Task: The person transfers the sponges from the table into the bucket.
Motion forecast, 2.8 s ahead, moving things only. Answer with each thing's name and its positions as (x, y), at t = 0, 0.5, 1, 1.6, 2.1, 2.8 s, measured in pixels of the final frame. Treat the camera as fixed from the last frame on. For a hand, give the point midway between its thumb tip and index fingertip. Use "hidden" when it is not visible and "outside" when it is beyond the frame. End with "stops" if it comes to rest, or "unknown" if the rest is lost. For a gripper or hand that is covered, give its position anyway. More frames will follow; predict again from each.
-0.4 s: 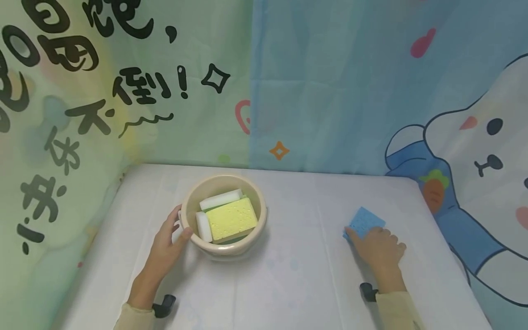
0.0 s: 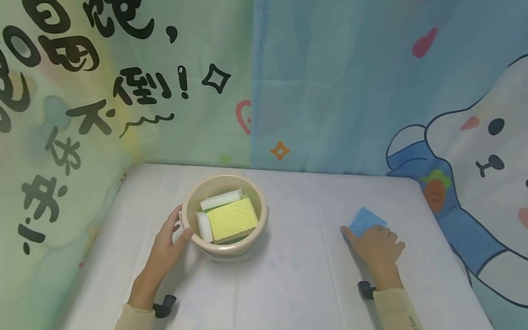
blue sponge: (365, 225) (360, 222) (346, 218) (326, 207) (298, 192) (229, 197)
right hand: (372, 227) (370, 228) (361, 223) (344, 209) (318, 195) (253, 199)

